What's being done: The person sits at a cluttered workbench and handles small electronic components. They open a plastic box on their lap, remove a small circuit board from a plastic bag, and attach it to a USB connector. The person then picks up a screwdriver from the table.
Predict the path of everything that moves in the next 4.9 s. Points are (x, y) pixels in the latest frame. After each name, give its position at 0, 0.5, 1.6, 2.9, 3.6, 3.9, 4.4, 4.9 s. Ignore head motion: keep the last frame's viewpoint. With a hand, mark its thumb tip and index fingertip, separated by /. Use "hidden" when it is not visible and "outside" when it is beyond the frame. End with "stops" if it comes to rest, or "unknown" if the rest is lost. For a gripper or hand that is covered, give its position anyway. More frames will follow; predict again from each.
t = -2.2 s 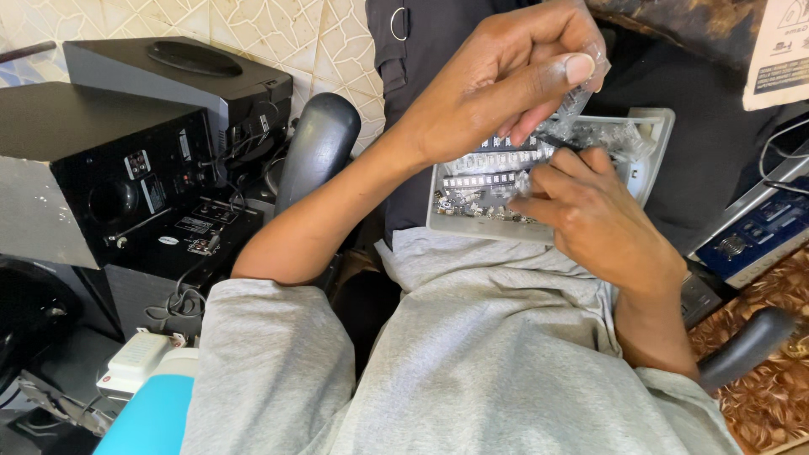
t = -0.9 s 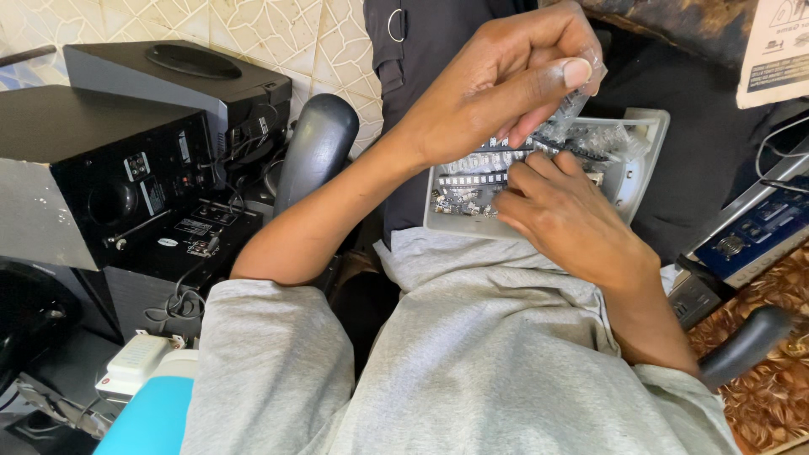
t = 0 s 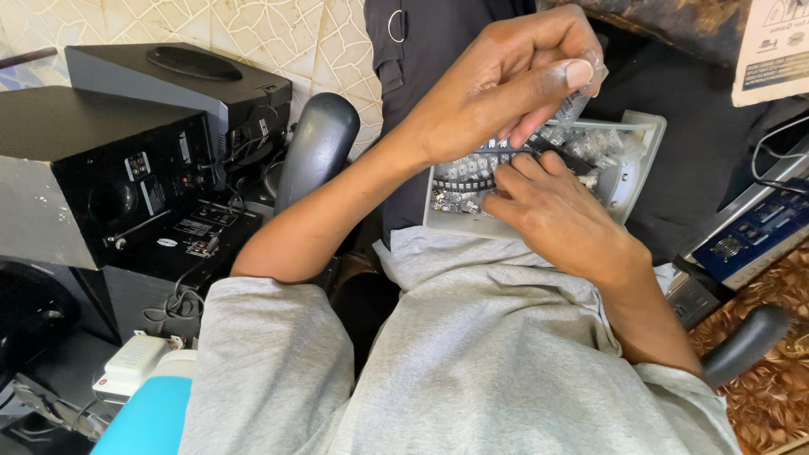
left hand: (589, 70)/(587, 95) (591, 70)/(585, 97) (587, 72)/(582, 96) (596, 79)/(570, 102) (594, 80)/(570, 103) (595, 81)/(573, 103) (595, 90)/(583, 114) (595, 85)/(593, 109)
right hand: (511, 200)/(507, 214) (504, 196)/(511, 216) (542, 188)/(546, 183) (585, 149)/(587, 129) (581, 151)/(591, 132) (582, 152)/(593, 130) (591, 147)/(606, 136) (604, 142)/(614, 136)

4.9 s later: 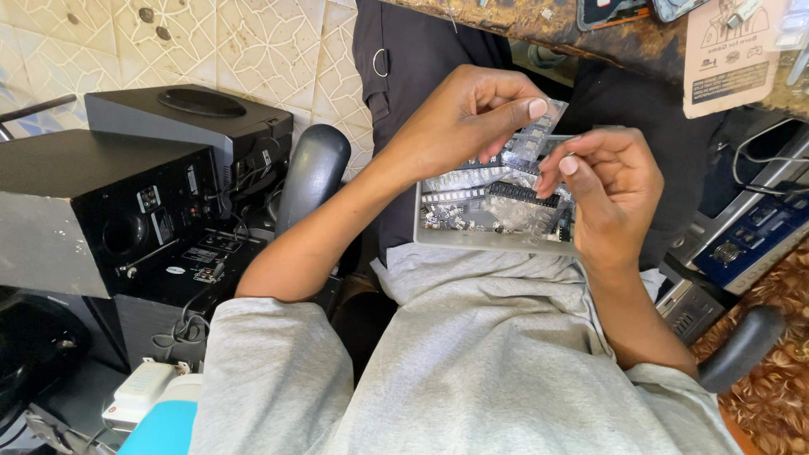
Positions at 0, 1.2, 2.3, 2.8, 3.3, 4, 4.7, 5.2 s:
small clear plastic packet of components: (533, 131) (563, 174) (606, 63) (614, 8) hidden hidden hidden outside
left hand: (547, 105)/(552, 126) (512, 153)/(522, 184) (435, 35)/(428, 79) (434, 40)/(431, 75) (429, 39)/(432, 72) (429, 32)/(434, 68) (430, 31)/(435, 70) (471, 72)/(488, 78)
right hand: (567, 155)/(576, 149) (609, 165)/(573, 162) (632, 73)/(627, 85) outside (492, 211)/(487, 199) (472, 222)/(468, 225) (467, 221)/(464, 226) (485, 201)/(486, 198)

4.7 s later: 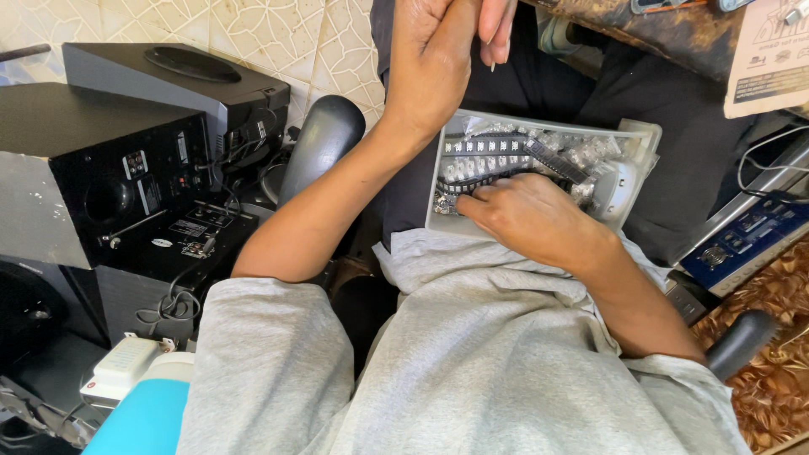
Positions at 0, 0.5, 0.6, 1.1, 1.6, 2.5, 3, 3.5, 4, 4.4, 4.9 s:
tiny metal USB port: hidden hidden hidden (593, 119) (600, 94) (602, 75) (604, 71) (605, 73) (602, 74) stops
tiny metal USB port: hidden (506, 195) (565, 155) (585, 124) (630, 96) (726, 38) stops
left hand: outside/(487, 42) (525, 47)/(546, 55) (569, 101)/(577, 101) (596, 116)/(597, 123) (602, 91)/(591, 100) (601, 65)/(589, 82) (601, 63)/(588, 80) (603, 63)/(588, 82) (600, 64)/(589, 82) stops
right hand: (483, 210)/(479, 215) (512, 191)/(514, 188) (562, 156)/(566, 150) (594, 127)/(598, 119) (808, 30)/outside outside outside outside outside outside outside

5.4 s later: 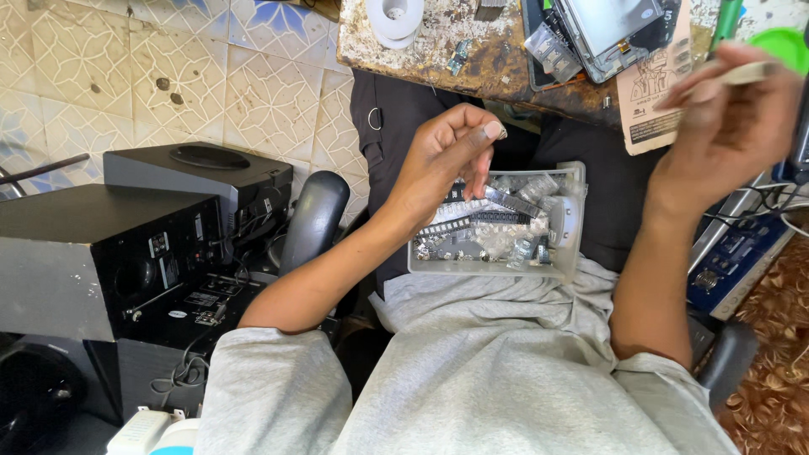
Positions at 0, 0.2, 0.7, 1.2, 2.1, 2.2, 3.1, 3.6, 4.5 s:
white USB connector plug: (746, 73) (531, 141) (512, 147) (512, 149) (511, 159) (512, 162) (536, 156) (533, 158) (546, 181)
small blue-green circuit board: (459, 57) (459, 57) (459, 57) (459, 57) (459, 55) (460, 59) (515, 134) (519, 139) (535, 167)
tiny metal USB port: (503, 133) (494, 127) (502, 136) (503, 142) (505, 153) (505, 156) (535, 145) (533, 148) (546, 174)
left hand: (496, 129)/(495, 141) (483, 124)/(492, 124) (491, 134)/(494, 130) (498, 142)/(498, 139) (467, 70)/(452, 49) (458, 70)/(452, 52) (500, 141)/(508, 119) (503, 147)/(511, 121) (514, 176)/(524, 153)
right hand: (709, 84)/(701, 79) (546, 147)/(525, 146) (526, 157)/(513, 166) (521, 158)/(511, 165) (519, 162)/(503, 164) (518, 165)/(503, 166) (532, 165)/(523, 166) (527, 166)/(519, 171) (542, 186)/(538, 195)

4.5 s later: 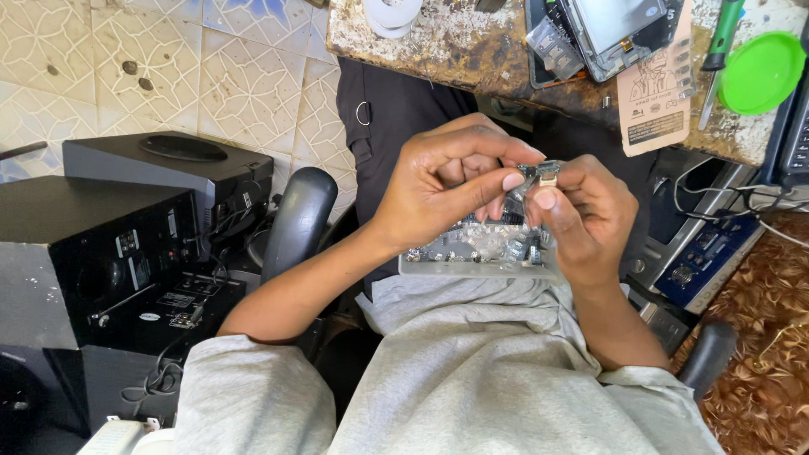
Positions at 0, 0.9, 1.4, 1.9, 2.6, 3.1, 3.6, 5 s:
white USB connector plug: (547, 182) (563, 231) (565, 238) (567, 244) (567, 256) (567, 258) (566, 257) (561, 247)
small blue-green circuit board: (541, 168) (549, 213) (550, 220) (551, 226) (550, 239) (550, 244) (549, 244) (551, 226)
tiny metal USB port: (547, 174) (564, 223) (566, 231) (567, 237) (568, 250) (568, 253) (567, 250) (562, 239)
left hand: (520, 178)/(532, 154) (525, 221)/(545, 198) (526, 229)/(546, 205) (527, 237)/(549, 213) (525, 250)/(550, 225) (526, 254)/(548, 232) (526, 254)/(548, 229) (525, 229)/(540, 211)
right hand: (544, 188)/(538, 196) (552, 237)/(553, 239) (554, 244)/(557, 246) (554, 250)/(555, 247) (556, 266)/(555, 260) (554, 268)/(555, 263) (555, 266)/(552, 262) (553, 259)/(547, 250)

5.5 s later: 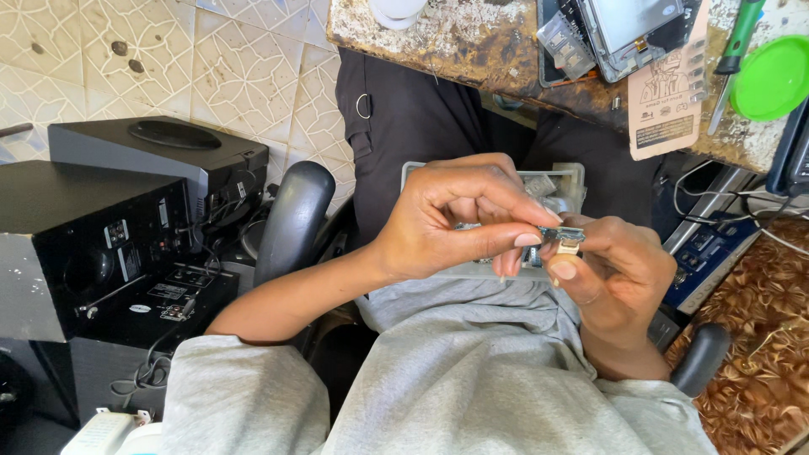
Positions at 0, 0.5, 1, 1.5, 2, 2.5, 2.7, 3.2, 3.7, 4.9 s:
white USB connector plug: (568, 249) (568, 251) (569, 249) (510, 239) (505, 240) (524, 204) (532, 212) (554, 233) (566, 230) (638, 126)
small blue-green circuit board: (562, 234) (561, 236) (563, 236) (486, 74) (476, 39) stops
tiny metal USB port: (569, 241) (569, 243) (570, 241) (500, 236) (495, 236) hidden hidden hidden hidden hidden
left hand: (532, 239)/(549, 218) (531, 242)/(548, 224) (532, 240)/(548, 221) (473, 84)/(453, 80) (457, 75)/(461, 52) (544, 216)/(525, 203) (543, 207)/(515, 219) (424, 86)/(420, 142) (545, 206)/(508, 236) (540, 165)/(513, 201)
right hand: (559, 260)/(551, 248) (559, 262)/(553, 249) (558, 261)/(553, 251) (508, 249)/(501, 235) (500, 252)/(501, 236) (524, 214)/(525, 221) (522, 218)/(532, 231) (548, 234)/(553, 250) (516, 224)/(530, 194) (614, 103)/(620, 97)

